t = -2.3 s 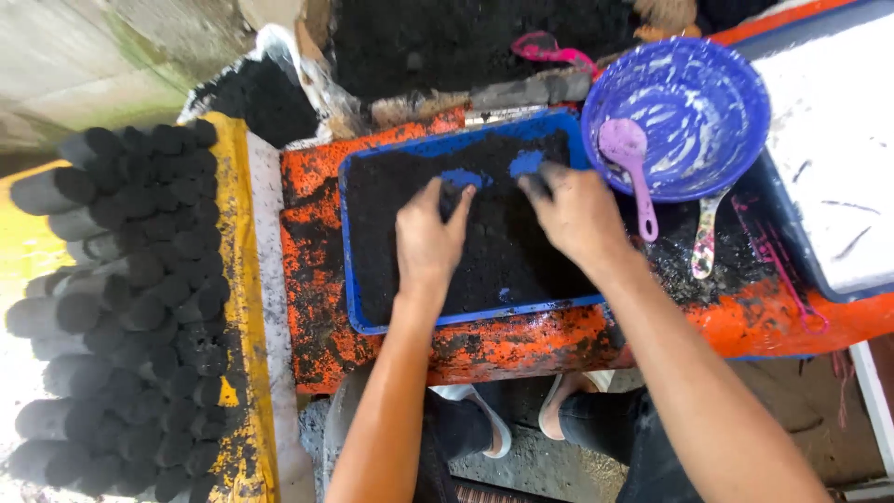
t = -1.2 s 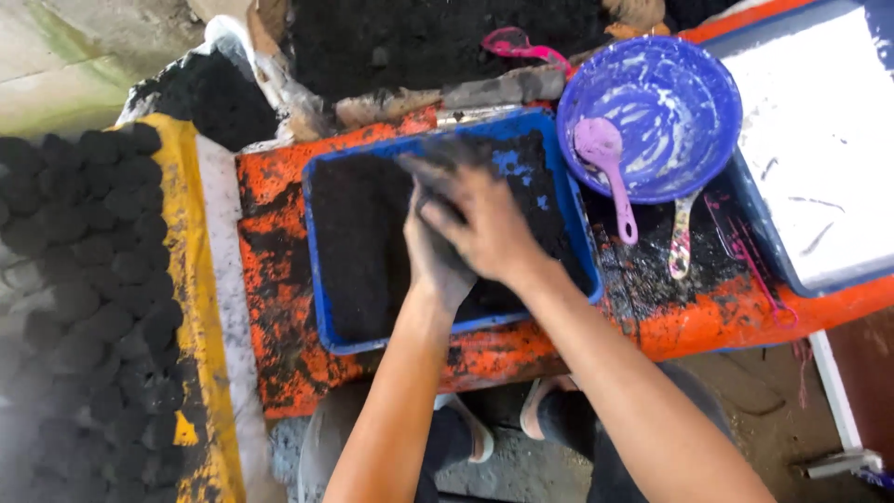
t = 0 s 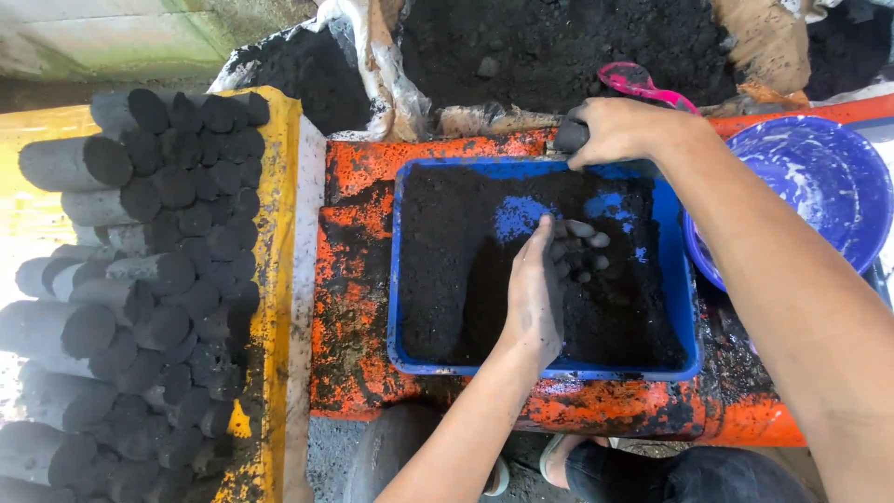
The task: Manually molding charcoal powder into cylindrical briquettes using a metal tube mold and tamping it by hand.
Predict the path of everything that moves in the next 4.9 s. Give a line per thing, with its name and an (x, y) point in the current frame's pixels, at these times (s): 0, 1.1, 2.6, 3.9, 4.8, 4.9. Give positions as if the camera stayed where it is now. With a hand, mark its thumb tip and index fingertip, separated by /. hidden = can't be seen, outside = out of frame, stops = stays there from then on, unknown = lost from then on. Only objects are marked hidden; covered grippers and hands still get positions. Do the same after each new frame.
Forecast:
metal tube mold: hidden (534, 95) (529, 212) (531, 207) stops
gray tamping rod: (573, 136) (611, 124) (593, 153) stops
left hand: (545, 215)/(592, 232) (563, 181)/(503, 169) (557, 232)/(531, 203) (557, 225)/(532, 211) (554, 221)/(525, 198) (558, 220)/(525, 195)
right hand: (570, 168)/(573, 143) (554, 144)/(567, 86) (600, 293)/(596, 247) (603, 243)/(607, 240) (546, 295)/(540, 256) (535, 291)/(532, 268)

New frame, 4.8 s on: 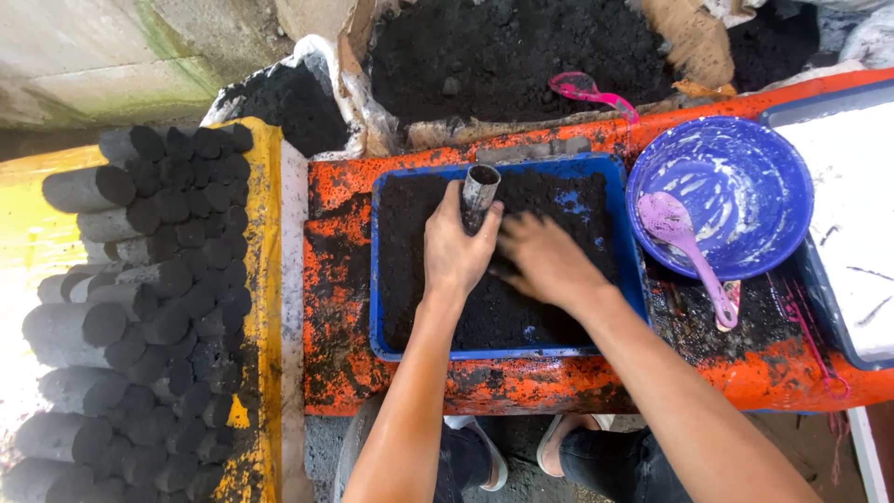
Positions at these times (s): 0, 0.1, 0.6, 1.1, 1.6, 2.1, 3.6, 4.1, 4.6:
right hand: (507, 276)/(499, 242) (498, 274)/(494, 255) (545, 228)/(542, 213) (561, 235)/(555, 222) (535, 235)/(556, 243) (525, 239)/(528, 229) (559, 289)/(553, 236) (552, 233)/(552, 218) (527, 250)/(531, 220)

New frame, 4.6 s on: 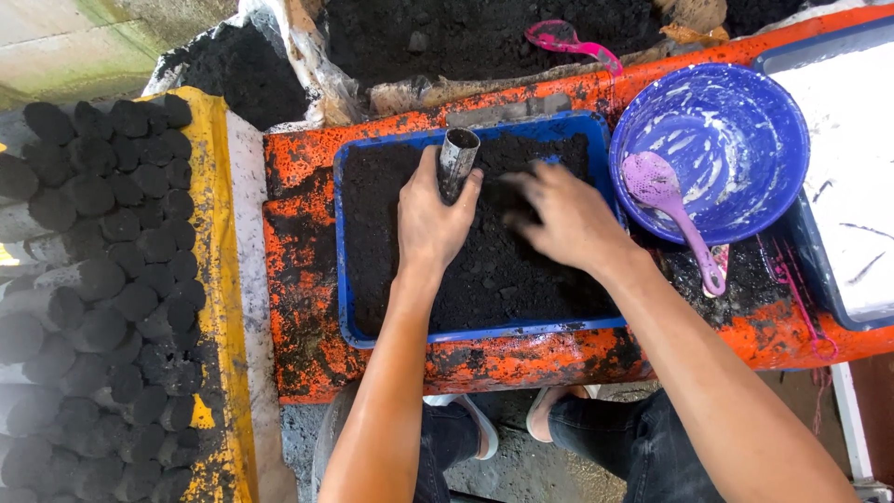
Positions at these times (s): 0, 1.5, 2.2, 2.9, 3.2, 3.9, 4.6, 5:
metal tube mold: (457, 162) (471, 174) (472, 174) (539, 187) (522, 223) (475, 180) (454, 246) (494, 226)
left hand: (471, 172)/(446, 154) (488, 183)/(476, 153) (483, 145)/(439, 149) (509, 216)/(454, 166) (530, 248)/(517, 197) (495, 197)/(473, 165) (481, 252)/(452, 222) (519, 231)/(492, 200)
right hand: (504, 226)/(507, 193) (550, 233)/(548, 198) (537, 264)/(533, 219) (535, 207)/(562, 170) (516, 243)/(537, 206) (490, 294)/(507, 216) (548, 194)/(560, 190) (555, 178)/(551, 191)

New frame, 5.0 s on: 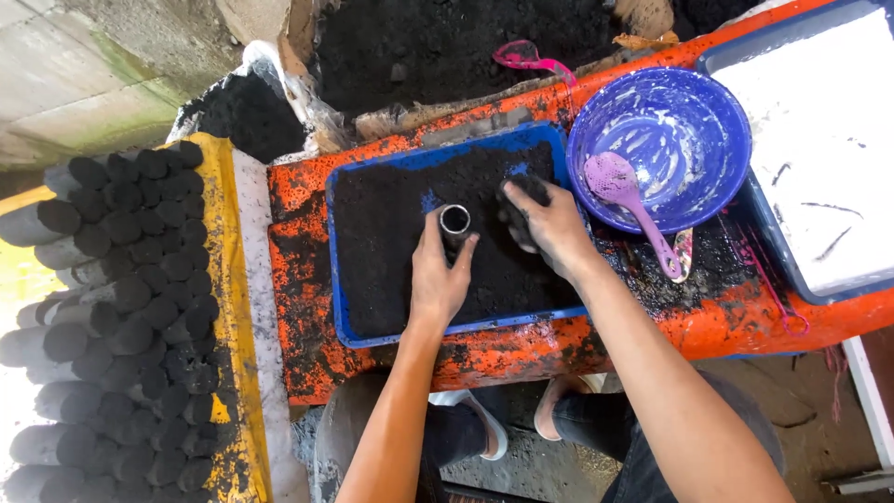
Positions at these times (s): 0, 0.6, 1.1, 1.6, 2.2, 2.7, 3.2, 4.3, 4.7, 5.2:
metal tube mold: (453, 231) (445, 240) (452, 230) (448, 230) (443, 230) (438, 226) (435, 229) (449, 233) (446, 231) (436, 231)
left hand: (473, 234)/(450, 209) (466, 243)/(447, 223) (468, 242)/(443, 216) (462, 241)/(442, 217) (457, 242)/(435, 217) (451, 245)/(428, 219) (453, 243)/(425, 218) (457, 247)/(434, 219) (454, 246)/(435, 221) (452, 239)/(440, 219)
right hand: (503, 185)/(505, 197) (518, 152)/(488, 178) (442, 166)/(433, 175) (461, 223)/(474, 195) (490, 269)/(493, 250) (446, 158)/(449, 150) (458, 181)/(461, 167) (459, 152)/(460, 147) (452, 167)/(438, 171) (478, 320)/(471, 276)

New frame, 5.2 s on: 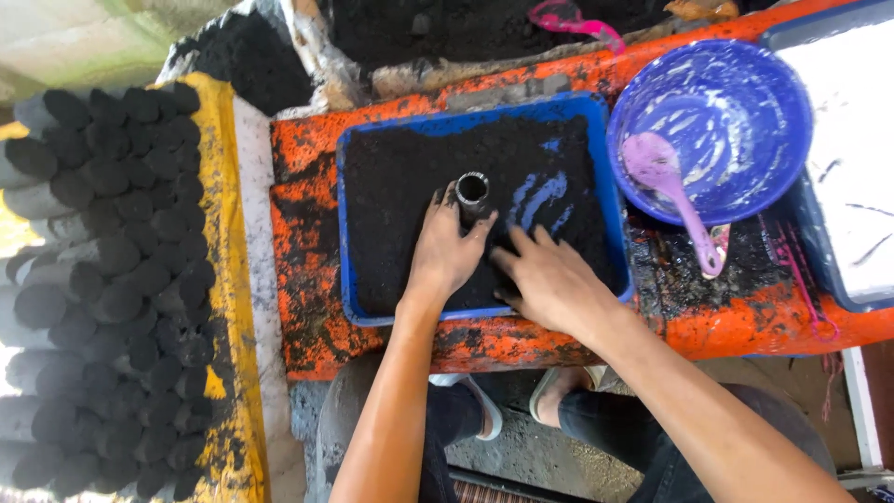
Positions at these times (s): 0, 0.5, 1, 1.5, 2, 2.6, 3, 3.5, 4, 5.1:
left hand: (490, 209)/(476, 185) (489, 212)/(474, 188) (485, 220)/(474, 192) (491, 214)/(466, 186) (484, 213)/(467, 194) (491, 220)/(474, 192) (491, 218)/(473, 191) (482, 219)/(458, 190) (492, 225)/(470, 192) (479, 216)/(452, 197)
right hand: (506, 300)/(500, 251) (526, 167)/(536, 190) (516, 133)/(482, 135) (483, 285)/(490, 220) (521, 249)/(529, 256) (552, 112)/(496, 108) (516, 163)/(507, 140) (516, 199)/(509, 173) (507, 234)/(502, 222) (483, 296)/(488, 246)

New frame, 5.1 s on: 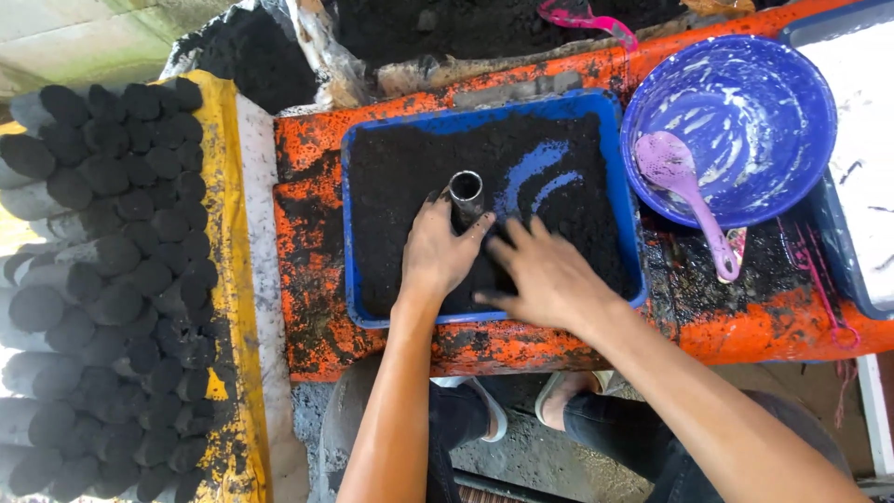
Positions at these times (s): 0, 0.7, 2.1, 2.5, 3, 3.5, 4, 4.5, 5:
metal tube mold: (467, 198) (480, 201) (478, 200) (476, 196) (471, 195) (481, 213) stops
gray tamping rod: (517, 89) (517, 89) (517, 89) (517, 89) (504, 92) (497, 83) (520, 144) (465, 184) (432, 187)
left hand: (486, 217)/(458, 198) (495, 218)/(462, 191) (494, 217)/(465, 190) (493, 215)/(461, 191) (488, 216)/(456, 187) (487, 233)/(471, 195) (487, 232)/(468, 198) (493, 236)/(471, 217) (491, 234)/(467, 207)
right hand: (490, 300)/(495, 248) (576, 103)/(553, 112) (514, 115)/(511, 102) (568, 62)/(584, 37) (516, 98)/(555, 54) (512, 55)/(567, 46) (547, 154)/(552, 89) (451, 173)/(573, 154) (430, 180)/(511, 155)

